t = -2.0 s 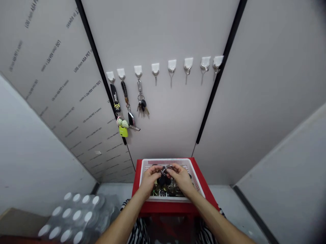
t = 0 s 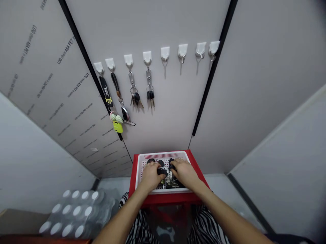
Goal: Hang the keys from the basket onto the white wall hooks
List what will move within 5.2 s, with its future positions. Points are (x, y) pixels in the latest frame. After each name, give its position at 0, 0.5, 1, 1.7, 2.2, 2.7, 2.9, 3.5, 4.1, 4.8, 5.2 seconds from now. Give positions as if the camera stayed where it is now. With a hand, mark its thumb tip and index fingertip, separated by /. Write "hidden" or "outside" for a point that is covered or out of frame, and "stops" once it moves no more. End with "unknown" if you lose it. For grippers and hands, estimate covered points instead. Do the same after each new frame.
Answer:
small ring of black keys: hidden (161, 169) (157, 174) (165, 139) (164, 68) (164, 76) stops
thick ring of black keys: hidden hidden hidden hidden hidden hidden hidden (170, 166) (169, 167) (180, 140) (184, 75)
left hand: (163, 175)/(162, 168) (158, 163)/(160, 162) (158, 165)/(158, 163) (164, 145)/(162, 140) (160, 77)/(159, 74) (155, 96)/(156, 92) (149, 127)/(151, 122) (152, 165)/(155, 161) (154, 168)/(157, 162) (177, 142)/(179, 139) (180, 84)/(176, 79)
right hand: (172, 169)/(170, 166) (168, 168)/(166, 165) (161, 174)/(160, 175) (166, 131)/(167, 135) (166, 53)/(166, 56) (170, 68)/(167, 68) (169, 109)/(167, 109) (172, 168)/(170, 166) (168, 166)/(169, 168) (179, 133)/(178, 138) (186, 65)/(185, 72)

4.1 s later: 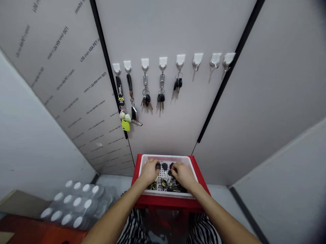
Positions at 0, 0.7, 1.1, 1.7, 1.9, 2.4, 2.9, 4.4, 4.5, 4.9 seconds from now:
thick ring of black keys: (172, 170) (186, 145) (197, 84) (194, 80) stops
ring of black-headed keys: hidden hidden hidden (163, 169) (163, 169) (165, 168) (168, 171) (210, 84) stops
left hand: (157, 169)/(160, 164) (184, 146)/(186, 144) (193, 90)/(189, 85) (184, 107)/(186, 102) (168, 140)/(171, 136) (160, 166)/(162, 163) (166, 165)/(167, 167) (185, 130)/(187, 125) (180, 140)/(181, 136) (174, 185)/(176, 179)
right hand: (172, 169)/(172, 172) (187, 138)/(185, 142) (201, 73)/(199, 79) (205, 79)/(201, 81) (188, 129)/(184, 129) (170, 170)/(167, 167) (170, 167)/(166, 163) (221, 72)/(217, 73) (220, 84)/(216, 81) (189, 184)/(184, 180)

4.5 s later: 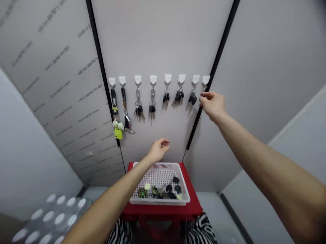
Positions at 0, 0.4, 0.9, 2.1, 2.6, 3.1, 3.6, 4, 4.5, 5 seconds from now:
thick ring of black keys: (179, 96) (179, 96) (179, 96) (179, 96) (179, 96) (179, 96) (179, 96) (179, 96) (179, 96) (186, 94)
ring of black-headed keys: hidden (169, 190) (166, 190) (200, 128) (215, 92) (208, 92) (208, 92) (205, 96) (202, 99) (206, 97)
left hand: (169, 149)/(170, 145) (164, 193)/(166, 187) (154, 183)/(158, 184) (185, 139)/(187, 138) (181, 145)/(183, 144) (170, 151)/(172, 149) (157, 103)/(137, 81) (173, 108)/(156, 83) (184, 109)/(173, 99) (195, 95)/(197, 98)
right hand: (199, 101)/(197, 99) (177, 191)/(173, 189) (169, 191)/(168, 193) (195, 126)/(194, 129) (210, 88)/(211, 90) (203, 104)/(199, 106) (189, 100)/(210, 75) (184, 103)/(200, 80) (202, 102)/(204, 99) (199, 96)/(200, 98)

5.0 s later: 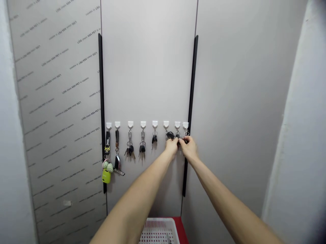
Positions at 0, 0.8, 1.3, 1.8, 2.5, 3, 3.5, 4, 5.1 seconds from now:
thick ring of black keys: (170, 136) (172, 121) (159, 126) (151, 154) (147, 160) (144, 164) (141, 167) (143, 173) hidden
ring of black-headed keys: (178, 136) (185, 130) (179, 123) (182, 122) (180, 125) (182, 126) (181, 131) (178, 120) hidden
ring of black-headed keys: (186, 139) (188, 132) (182, 125) (186, 122) (184, 125) (187, 127) (184, 130) (181, 120) hidden
left hand: (177, 137)/(179, 140) (177, 125)/(179, 127) (163, 130)/(163, 133) (155, 157)/(153, 161) (151, 164)/(149, 167) (149, 167)/(146, 172) (145, 170)/(143, 175) (147, 178)/(145, 182) (133, 152)/(126, 143)
right hand: (180, 139)/(182, 139) (181, 126)/(182, 125) (176, 123)/(177, 120) (180, 119)/(178, 116) (177, 123)/(176, 123) (181, 124)/(180, 124) (177, 129)/(176, 130) (174, 120)/(173, 121) (151, 141)/(157, 136)

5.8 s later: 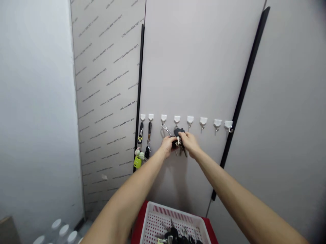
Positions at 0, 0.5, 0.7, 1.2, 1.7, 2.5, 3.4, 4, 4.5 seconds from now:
black lanyard keychain with neon green tag: (139, 146) (139, 146) (139, 146) (139, 146) (137, 146) (157, 194) (152, 229) (152, 229) (148, 224)
brown strap keychain with black fob: (149, 142) (149, 142) (149, 142) (149, 142) (146, 142) (163, 182) hidden hidden hidden
fanned key bunch with metal clip: (171, 138) (166, 124) (161, 157) (162, 216) hidden hidden hidden hidden hidden
black key bunch with metal clip: (179, 138) (171, 126) (167, 162) (170, 225) hidden hidden hidden hidden hidden
small ring of black keys: (181, 133) (170, 116) (166, 151) (170, 212) hidden hidden hidden hidden hidden
left hand: (178, 138)/(177, 138) (171, 125)/(171, 123) (168, 159)/(169, 155) (165, 228)/(166, 218) (143, 136)/(142, 136) (161, 175)/(164, 179) (169, 175)/(166, 191) (167, 153)/(168, 174) (145, 215)/(144, 210)
right hand: (181, 130)/(179, 135) (171, 118)/(168, 121) (168, 151)/(165, 155) (171, 218)/(173, 225) (145, 134)/(146, 134) (163, 172)/(163, 175) (185, 165)/(184, 184) (187, 158)/(185, 178) (153, 226)/(155, 231)

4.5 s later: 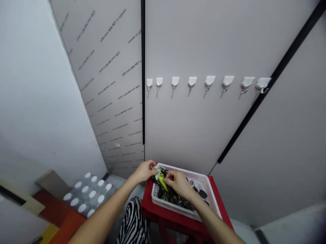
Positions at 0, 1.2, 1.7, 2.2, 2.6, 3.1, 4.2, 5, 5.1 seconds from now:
black lanyard keychain with neon green tag: (160, 178) (168, 171) (159, 134) (140, 110) (147, 111) (146, 115) stops
left hand: (157, 172)/(156, 169) (172, 155)/(174, 153) (160, 115)/(160, 116) (141, 92)/(140, 94) (145, 92)/(143, 94) (146, 99)/(145, 99) (174, 185)/(176, 181) (174, 184)/(180, 181) (173, 181)/(179, 180)
right hand: (164, 180)/(166, 183) (175, 152)/(177, 157) (164, 109)/(168, 111) unknown

